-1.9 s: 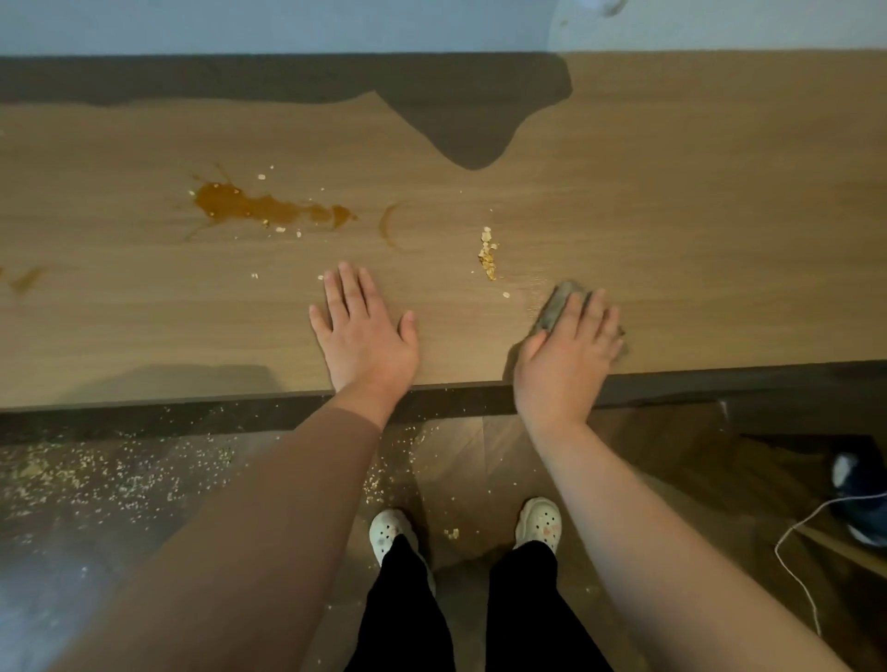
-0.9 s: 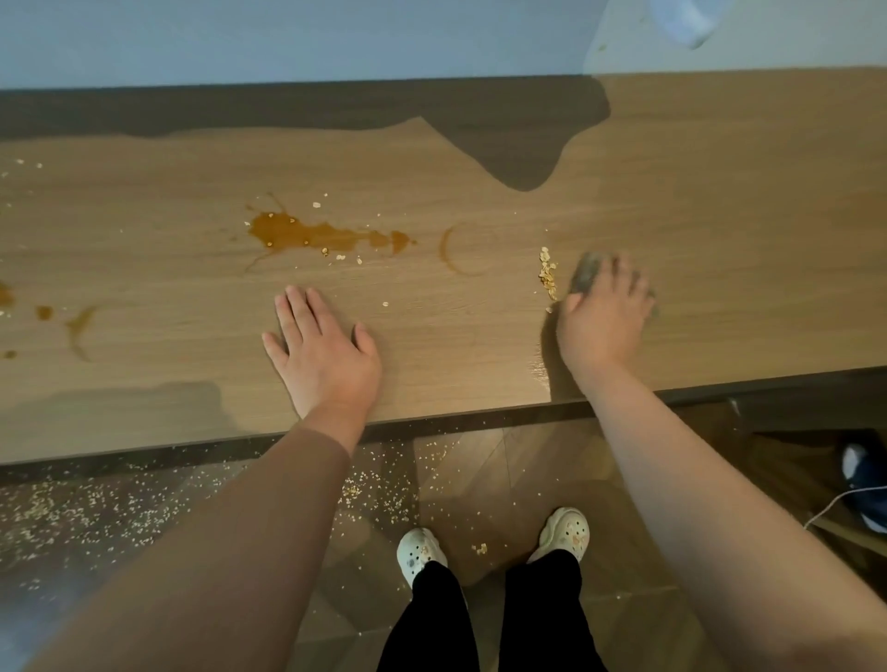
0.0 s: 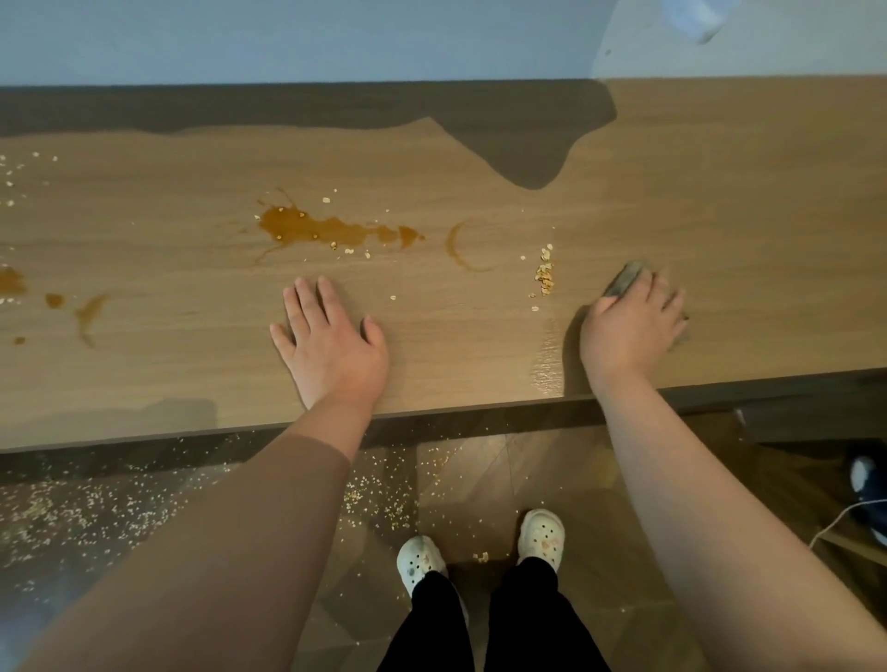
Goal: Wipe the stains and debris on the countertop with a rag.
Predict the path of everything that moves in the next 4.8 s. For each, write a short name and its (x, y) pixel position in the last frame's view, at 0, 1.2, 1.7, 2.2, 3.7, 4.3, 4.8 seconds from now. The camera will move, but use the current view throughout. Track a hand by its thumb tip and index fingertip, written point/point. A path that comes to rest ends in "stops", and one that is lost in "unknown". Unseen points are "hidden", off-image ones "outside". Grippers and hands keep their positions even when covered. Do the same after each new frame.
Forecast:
gray rag: (635, 288) (547, 240) (523, 249) (542, 210) (586, 152) (540, 152) (510, 146)
left hand: (361, 315)/(312, 277) (362, 315)/(320, 278) (361, 314)/(320, 276) (362, 313)/(320, 278) (455, 305)/(384, 303) stops
right hand: (614, 297)/(647, 270) (560, 255)/(536, 223) (543, 256)/(507, 229) (560, 215)/(531, 187) (583, 174)/(584, 136) (552, 163)/(531, 135) (517, 153)/(499, 132)

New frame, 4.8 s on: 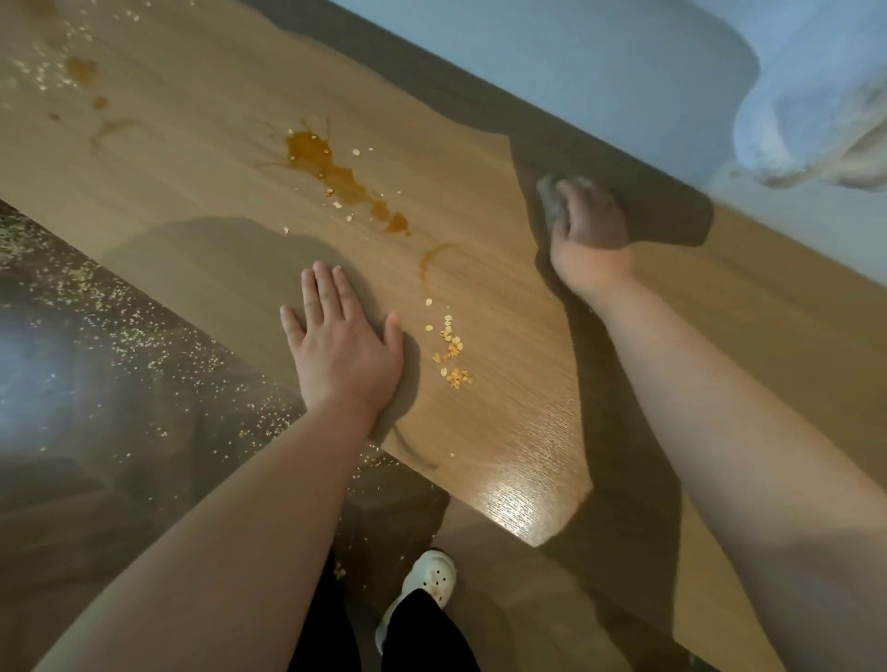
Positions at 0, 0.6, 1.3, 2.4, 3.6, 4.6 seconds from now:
gray rag: (563, 205) (523, 203) (578, 303) (536, 368) (488, 390) (501, 406)
left hand: (388, 309)/(326, 264) (386, 310)/(327, 263) (383, 313)/(329, 267) (372, 324)/(331, 261) (283, 264)/(267, 206) (282, 262)/(266, 205)
right hand: (562, 214)/(562, 186) (535, 214)/(513, 190) (590, 323)/(582, 279) (520, 386)/(550, 343) (479, 421)/(507, 374) (479, 427)/(527, 394)

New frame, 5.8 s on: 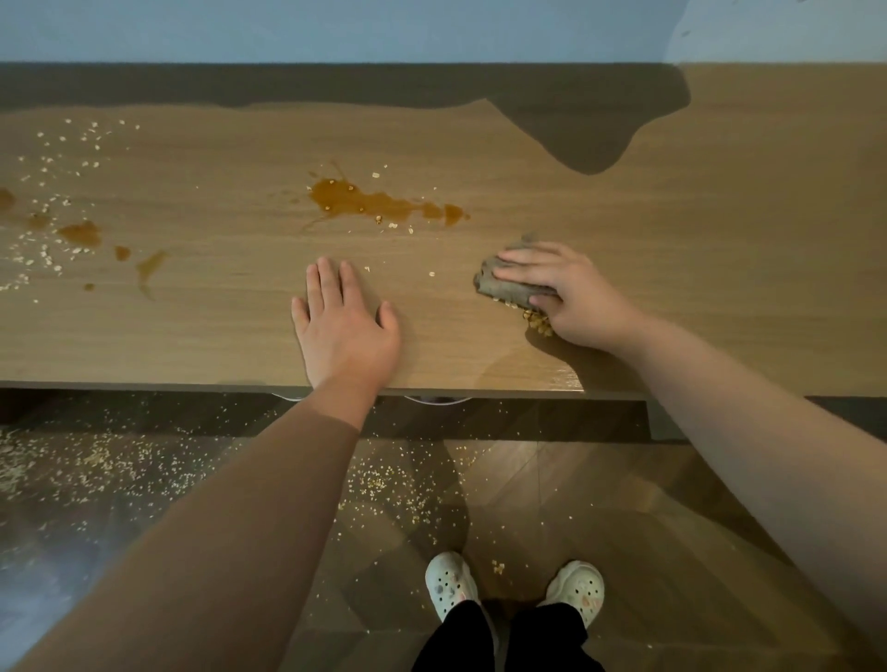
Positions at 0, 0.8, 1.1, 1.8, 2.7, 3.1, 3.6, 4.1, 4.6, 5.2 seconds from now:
gray rag: (510, 280) (597, 304) (527, 449) (592, 408) (591, 277) (537, 309) (785, 296) (658, 263) (582, 258) (535, 227)
left hand: (379, 299)/(335, 258) (377, 296)/(333, 257) (377, 296)/(333, 257) (377, 296)/(333, 257) (378, 297)/(335, 256) (379, 298)/(341, 257) (391, 303)/(357, 258) (387, 301)/(357, 258) (389, 300)/(356, 254) (297, 283)/(258, 246)
right hand: (533, 295)/(493, 262) (610, 323)/(592, 273) (555, 484)/(496, 451) (607, 445)/(569, 409) (579, 276)/(586, 240) (545, 334)/(535, 294) (770, 292)/(795, 278) (640, 268)/(674, 242) (552, 272)/(591, 229) (530, 238)/(554, 195)

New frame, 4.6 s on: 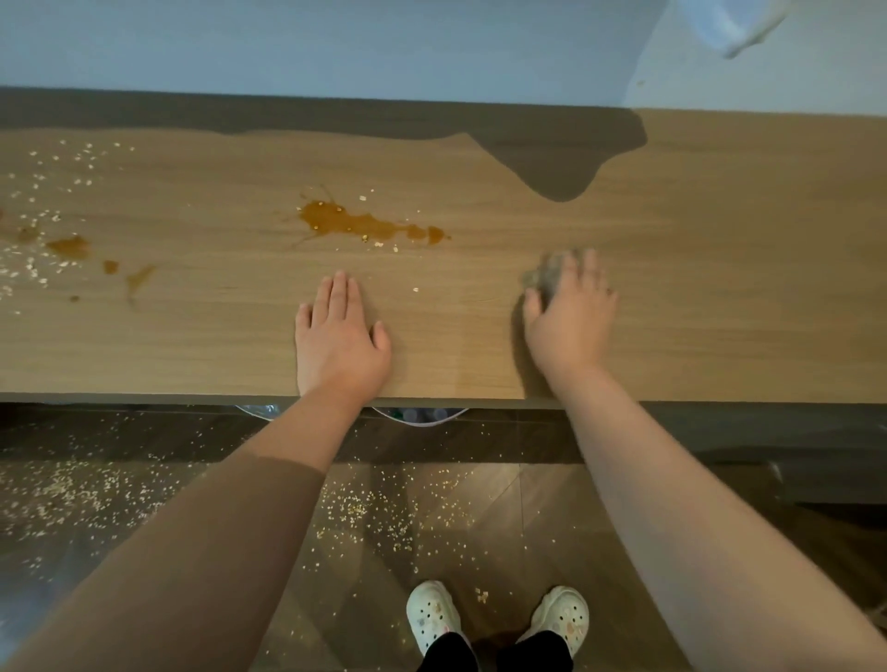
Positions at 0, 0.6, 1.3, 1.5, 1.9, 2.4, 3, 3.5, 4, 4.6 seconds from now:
gray rag: (556, 277) (513, 249) (453, 199) (498, 177) (442, 210) (484, 175) (438, 240) (477, 163) (468, 127) (458, 111)
left hand: (376, 315)/(344, 272) (286, 298)/(249, 263) (288, 298)/(247, 260) (290, 300)/(247, 260) (290, 298)/(247, 259) (291, 300)/(248, 261) (287, 285)/(243, 257) (292, 280)/(243, 257) stops
right hand: (529, 289)/(564, 252) (508, 259)/(530, 220) (445, 215)/(461, 173) (490, 190)/(507, 156) (444, 224)/(447, 176) (482, 187)/(498, 151) (443, 261)/(438, 215) (471, 181)/(488, 151) (454, 137)/(477, 113) (437, 130)/(457, 105)

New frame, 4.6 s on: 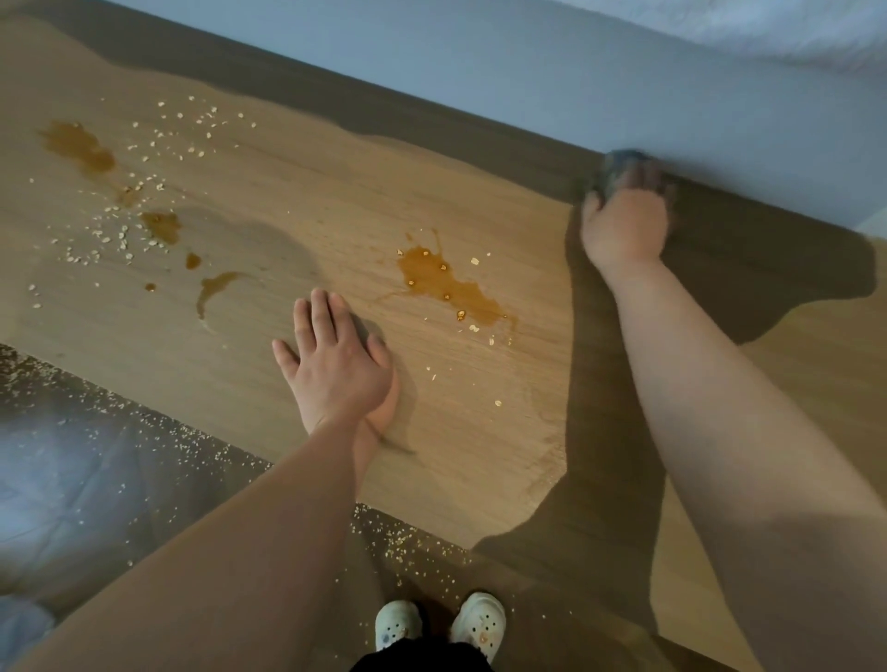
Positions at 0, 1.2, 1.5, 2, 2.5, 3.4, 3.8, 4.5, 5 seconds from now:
gray rag: (626, 177) (643, 254) (646, 273) (611, 365) (536, 406) (527, 458) (511, 445) (600, 370) (575, 317)
left hand: (365, 331)/(324, 288) (365, 335)/(323, 291) (366, 333)/(323, 289) (368, 342)/(335, 290) (312, 363)/(323, 302) (311, 368)/(326, 308) (312, 367)/(326, 308) (308, 369)/(320, 302) (305, 370)/(320, 303)
right hand: (591, 195)/(627, 168) (631, 263)/(650, 232) (637, 292)/(658, 255) (597, 377)/(634, 352) (515, 417)/(562, 390) (498, 474)/(553, 448) (480, 463)/(538, 435) (585, 388)/(636, 359) (566, 336)/(604, 297)

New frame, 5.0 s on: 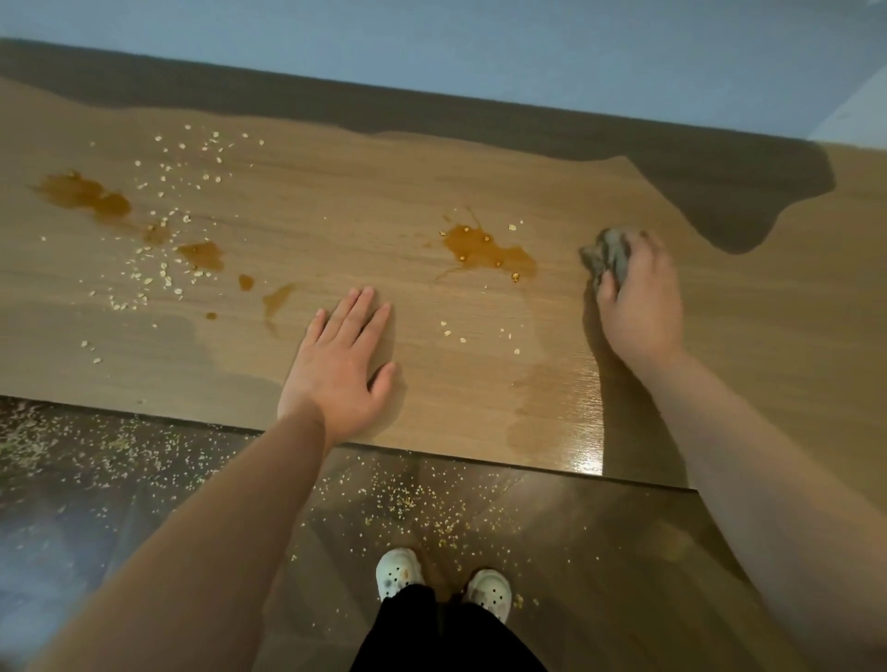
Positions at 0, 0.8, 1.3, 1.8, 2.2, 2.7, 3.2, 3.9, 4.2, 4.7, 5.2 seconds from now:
gray rag: (611, 258) (549, 215) (528, 240) (545, 217) (530, 238) (604, 165) (524, 147) (459, 174) (482, 209) (567, 176) (565, 248)
left hand: (393, 357)/(383, 296) (393, 357)/(383, 294) (393, 358)/(383, 300) (392, 359)/(384, 300) (391, 343)/(378, 299) (405, 293)/(385, 250) (406, 291)/(384, 247) (399, 298)/(385, 250) stops
right hand: (608, 275)/(632, 235) (554, 228)/(560, 185) (535, 258)/(528, 212) (550, 235)/(549, 190) (540, 258)/(531, 213) (604, 179)/(623, 148) (526, 158)/(528, 121) (465, 194)/(455, 147) (499, 225)/(478, 184) (573, 193)/(582, 153) (570, 269)/(588, 227)

